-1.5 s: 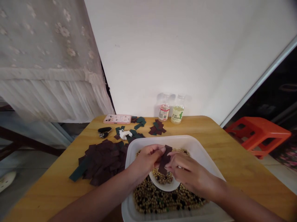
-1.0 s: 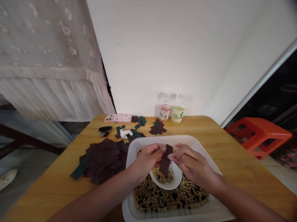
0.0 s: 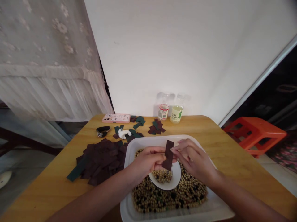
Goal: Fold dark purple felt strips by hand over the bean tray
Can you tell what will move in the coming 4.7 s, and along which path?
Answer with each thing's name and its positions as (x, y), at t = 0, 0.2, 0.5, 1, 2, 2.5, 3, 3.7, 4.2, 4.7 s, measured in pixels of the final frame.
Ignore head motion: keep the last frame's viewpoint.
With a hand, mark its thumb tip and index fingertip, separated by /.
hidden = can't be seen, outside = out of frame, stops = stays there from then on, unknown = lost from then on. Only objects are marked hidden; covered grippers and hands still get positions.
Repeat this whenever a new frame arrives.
short dark purple felt strip: (168, 155) (168, 156) (168, 157) (167, 159) (168, 162) (167, 161) (166, 159) (166, 162) (167, 160) (166, 155)
left hand: (169, 158)/(174, 153) (169, 159)/(173, 152) (170, 160)/(176, 153) (171, 157)/(176, 154) (172, 160)/(177, 157) (170, 158)/(175, 155) (169, 158)/(175, 154) (170, 158)/(175, 157) (170, 159)/(176, 156) (167, 152)/(171, 149)
right hand: (176, 156)/(177, 163) (175, 159)/(175, 166) (177, 154)/(180, 163) (176, 155)/(182, 166) (177, 154)/(184, 166) (176, 155)/(183, 166) (177, 153)/(186, 166) (176, 151)/(183, 156) (177, 151)/(181, 157) (177, 150)/(180, 155)

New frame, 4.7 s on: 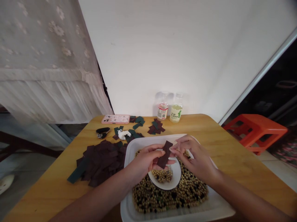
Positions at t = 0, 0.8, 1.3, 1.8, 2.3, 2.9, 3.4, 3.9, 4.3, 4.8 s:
short dark purple felt strip: (165, 155) (166, 148) (153, 134) hidden hidden hidden hidden hidden hidden hidden
long dark purple felt strip: hidden hidden hidden hidden hidden hidden hidden hidden (138, 122) (158, 136)
left hand: (167, 152)/(170, 148) (169, 157)/(171, 150) (156, 143)/(156, 138) (104, 155)/(110, 137) (80, 162)/(85, 148) (104, 160)/(109, 146) (158, 125)/(157, 122) unknown
right hand: (176, 149)/(178, 154) (176, 147)/(179, 154) (174, 166)/(172, 163) (192, 178)/(188, 179) (196, 197)/(189, 195) (198, 180)/(187, 177) (194, 160)/(182, 157) (194, 161)/(184, 157) (192, 160)/(185, 159) (190, 144)/(185, 142)

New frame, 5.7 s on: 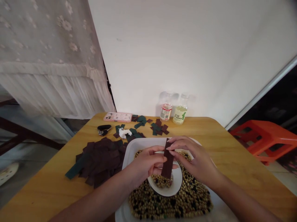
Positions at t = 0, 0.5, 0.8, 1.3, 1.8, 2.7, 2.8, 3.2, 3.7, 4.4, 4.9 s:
left hand: (170, 158)/(171, 151) (170, 158)/(173, 151) (171, 158)/(173, 151) (169, 156)/(172, 148) (168, 156)/(172, 148) (169, 153)/(171, 146) (168, 153)/(170, 146) (167, 153)/(170, 145) (167, 153)/(170, 146) (167, 153)/(171, 145) (170, 156)/(175, 151)
right hand: (175, 151)/(170, 149) (174, 151)/(171, 147) (175, 151)/(169, 149) (174, 153)/(168, 150) (175, 155)/(166, 153) (176, 149)/(175, 141) (176, 150)/(174, 143) (175, 150)/(174, 146) (176, 149)/(175, 141) (176, 148)/(180, 139) (176, 152)/(187, 151)

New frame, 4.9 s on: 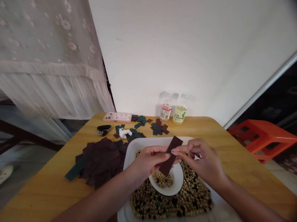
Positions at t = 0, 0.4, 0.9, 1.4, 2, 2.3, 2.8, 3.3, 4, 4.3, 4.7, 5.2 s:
long dark purple felt strip: (170, 155) (170, 155) (169, 154) (170, 154) (170, 156) (170, 157) (170, 158) (172, 163) (171, 162) (172, 164) (170, 158) (170, 154)
left hand: (172, 156)/(176, 150) (172, 155)/(176, 150) (171, 154)/(175, 149) (171, 154)/(175, 148) (173, 155)/(176, 151) (174, 156)/(176, 151) (173, 158)/(177, 152) (174, 162)/(178, 157) (175, 162)/(179, 158) (175, 162)/(179, 158) (173, 159)/(178, 154) (173, 156)/(176, 150)
right hand: (178, 152)/(188, 150) (179, 149)/(194, 153) (180, 149)/(195, 157) (180, 150)/(197, 160) (177, 152)/(192, 155) (178, 151)/(193, 157) (180, 148)/(198, 158) (180, 148)/(197, 158) (181, 147)/(196, 155) (177, 149)/(189, 151) (178, 149)/(193, 152) (179, 149)/(198, 155)

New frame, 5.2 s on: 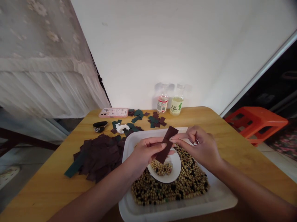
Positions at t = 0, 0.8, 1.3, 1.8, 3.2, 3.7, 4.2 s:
right hand: (176, 139)/(194, 143) (172, 145)/(180, 141) (174, 143)/(188, 149) (172, 144)/(184, 146) (176, 139)/(192, 150) (177, 136)/(192, 145) (175, 137)/(186, 143)

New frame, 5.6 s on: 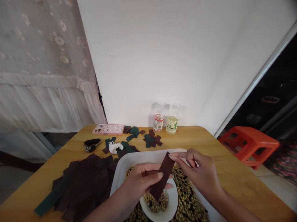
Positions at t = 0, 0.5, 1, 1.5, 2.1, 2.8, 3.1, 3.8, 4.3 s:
long dark purple felt strip: (162, 176) (157, 183) (158, 183) (156, 181) (155, 180) (158, 191) (154, 187) (152, 184) (154, 187)
left hand: (166, 175)/(168, 171) (163, 174)/(162, 169) (162, 171)/(164, 166) (161, 169)/(163, 167) (162, 169)/(162, 167) (164, 173)/(161, 169) (164, 171)/(165, 169) stops
right hand: (176, 156)/(194, 170) (168, 165)/(182, 170) (168, 162)/(179, 164) (171, 164)/(183, 170) (169, 166)/(179, 172) (168, 169)/(180, 173) (168, 169)/(183, 174) (169, 168)/(187, 177) (169, 168)/(188, 177)

